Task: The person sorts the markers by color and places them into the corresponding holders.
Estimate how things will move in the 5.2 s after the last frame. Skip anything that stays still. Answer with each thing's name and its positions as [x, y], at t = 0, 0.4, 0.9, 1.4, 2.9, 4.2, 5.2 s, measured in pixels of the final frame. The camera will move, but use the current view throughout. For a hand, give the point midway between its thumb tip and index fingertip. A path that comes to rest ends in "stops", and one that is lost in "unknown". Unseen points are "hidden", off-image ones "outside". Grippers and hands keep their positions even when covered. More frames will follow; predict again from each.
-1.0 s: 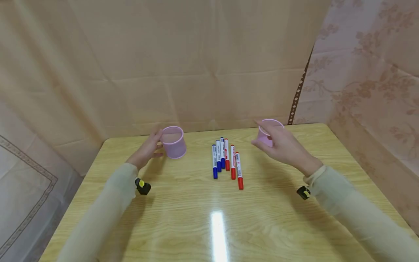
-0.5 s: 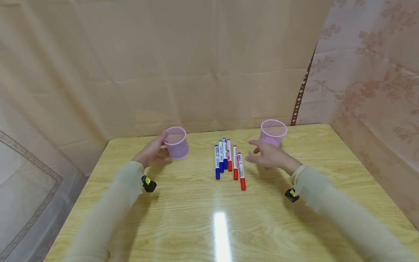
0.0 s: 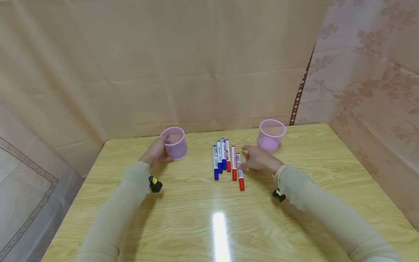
red-capped white marker: [240, 172] [241, 170] [246, 167] [245, 166] [246, 167] [237, 160] [219, 153]
right hand: [241, 157] [240, 157] [240, 156] [240, 156] [240, 156] [230, 148] [211, 140]

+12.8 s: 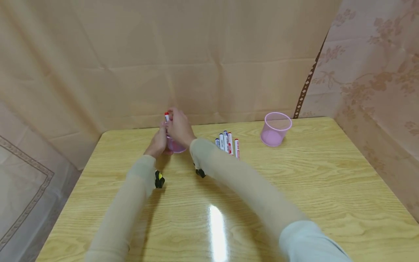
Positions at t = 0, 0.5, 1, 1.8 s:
right hand: [169, 116] [169, 121] [183, 118] [226, 126]

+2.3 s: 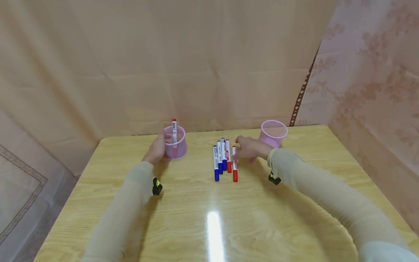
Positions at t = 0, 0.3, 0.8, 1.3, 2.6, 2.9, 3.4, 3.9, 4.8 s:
red-capped white marker: [234, 164] [235, 164] [234, 163] [239, 163] [240, 163] [240, 163] [239, 162] [229, 150] [204, 139]
right hand: [234, 150] [235, 153] [234, 153] [234, 155] [235, 154] [235, 154] [234, 152] [221, 140] [197, 128]

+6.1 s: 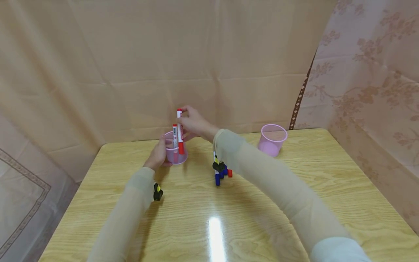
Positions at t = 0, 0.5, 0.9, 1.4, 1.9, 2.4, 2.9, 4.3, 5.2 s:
red-capped white marker: [180, 131] [176, 130] [177, 126] [176, 129] [176, 132] [174, 135] [173, 139] [172, 143] [171, 143]
right hand: [177, 116] [175, 114] [178, 111] [176, 112] [176, 116] [173, 120] [172, 125] [171, 132] [170, 132]

